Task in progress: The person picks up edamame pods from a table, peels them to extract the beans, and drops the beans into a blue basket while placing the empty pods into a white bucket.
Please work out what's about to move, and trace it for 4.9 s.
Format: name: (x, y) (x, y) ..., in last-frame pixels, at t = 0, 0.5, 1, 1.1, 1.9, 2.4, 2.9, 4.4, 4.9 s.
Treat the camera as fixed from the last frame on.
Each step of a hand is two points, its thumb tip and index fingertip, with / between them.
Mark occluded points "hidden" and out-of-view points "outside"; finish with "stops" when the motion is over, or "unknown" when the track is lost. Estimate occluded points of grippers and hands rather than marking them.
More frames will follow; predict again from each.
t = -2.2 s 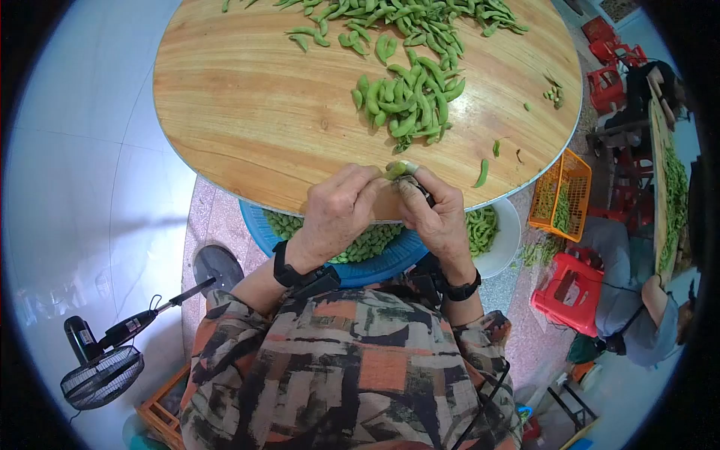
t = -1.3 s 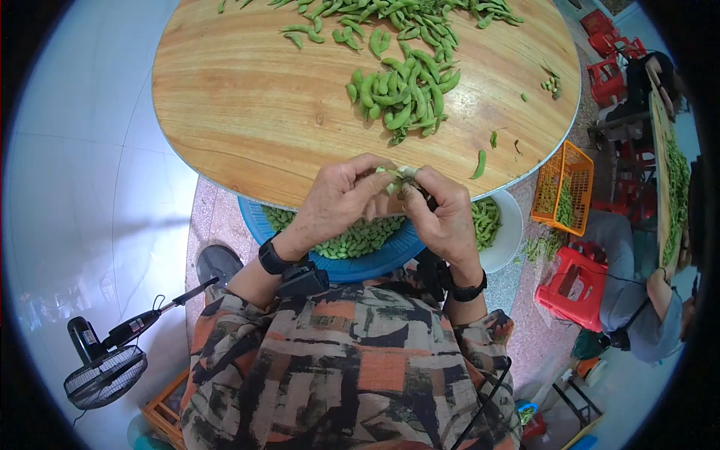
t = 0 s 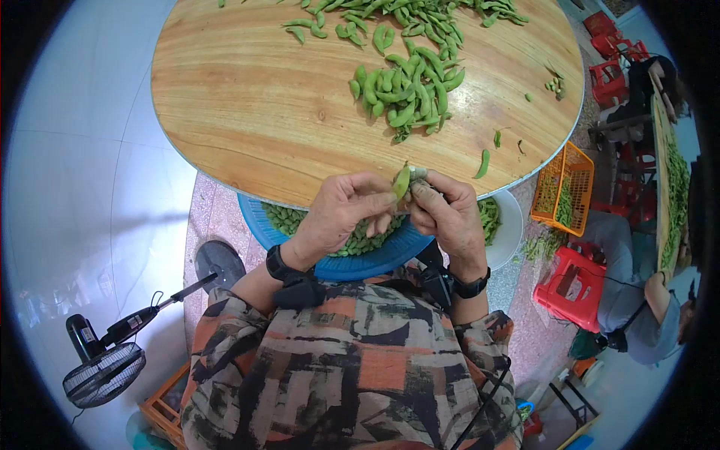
yellowish green edamame pod: (401, 183) (398, 200) (394, 185) (395, 180) (385, 183) (377, 192) (393, 199) hidden hidden
short green edamame pod: (354, 89) (354, 89) (354, 89) (354, 89) (354, 89) (354, 89) (354, 89) (383, 178) (380, 201)
left hand: (390, 200)/(397, 202) (388, 207)/(396, 210) (395, 195)/(390, 182) (388, 182)/(387, 170) (380, 196)/(396, 186) (366, 209)/(385, 200) (374, 220)/(392, 215) (364, 170)/(371, 183) (377, 205)/(378, 191)
right hand: (416, 188)/(400, 185) (416, 194)/(399, 188) (407, 199)/(400, 187) (409, 198)/(404, 183) (406, 192)/(404, 173) (396, 194)/(386, 183) (416, 192)/(402, 183) (397, 178)/(383, 172) (391, 212)/(389, 194)

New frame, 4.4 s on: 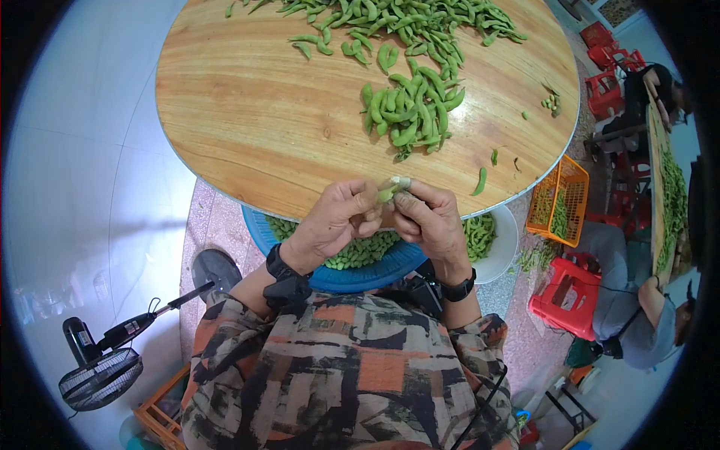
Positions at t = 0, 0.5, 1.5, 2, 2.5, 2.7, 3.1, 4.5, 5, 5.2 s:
short green edamame pod: (386, 195) (382, 217) hidden hidden hidden hidden hidden hidden hidden hidden
long green edamame pod: (375, 106) (375, 106) (351, 116) (393, 178) (397, 204) (388, 193) (382, 187) hidden hidden hidden
green edamame pod: hidden hidden hidden (369, 113) (369, 113) (369, 113) (369, 113) (369, 113) (371, 155) (388, 187)
left hand: (369, 188)/(375, 201) (381, 221)/(382, 208) (360, 124)/(362, 120) (381, 202)/(385, 203) (382, 215)/(393, 221) (386, 203)/(386, 197) (384, 195)/(399, 195) (366, 176)/(366, 163) (367, 154)/(368, 146) (378, 196)/(382, 194)
right hand: (400, 195)/(386, 190) (394, 227)/(393, 211) (463, 212)/(458, 197) (404, 197)/(391, 188) (408, 211)/(396, 215) (400, 217)/(394, 206) (388, 213)/(389, 201) (506, 261)/(501, 246) (439, 206)/(430, 191) (401, 196)/(390, 183)

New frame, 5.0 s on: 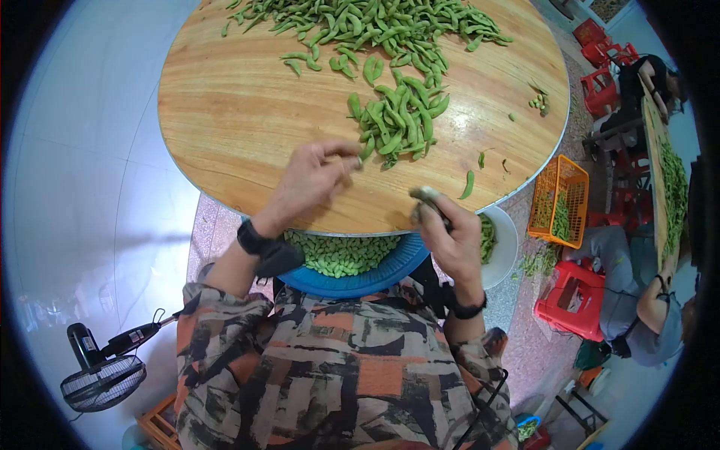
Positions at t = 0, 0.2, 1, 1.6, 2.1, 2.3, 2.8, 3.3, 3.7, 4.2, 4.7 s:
green edamame pod: (356, 163) (371, 192) (368, 205) (361, 206) (387, 226) (463, 231) hidden hidden hidden hidden hidden
curved green edamame pod: (368, 147) (368, 147) (368, 147) (368, 147) (368, 147) (368, 147) (362, 153) (374, 193) (378, 210) (369, 208) (445, 229)
left hand: (353, 163)/(354, 155) (364, 202)/(368, 200) (367, 212)/(365, 221) (357, 204)/(375, 195) (365, 244)/(384, 234) (355, 259)/(367, 254) (354, 158)/(351, 146) (361, 200)/(361, 198) (373, 212)/(373, 210) (360, 206)/(377, 199) (359, 239)/(372, 235)
right hand: (424, 209)/(415, 195) (385, 201)/(374, 189) (379, 210)/(371, 205) (369, 220)/(370, 207) (404, 227)/(399, 216) (482, 244)/(477, 230) (423, 208)/(419, 188) (379, 196)/(368, 192) (386, 212)/(375, 209) (376, 218)/(374, 203) (456, 232)/(453, 219)

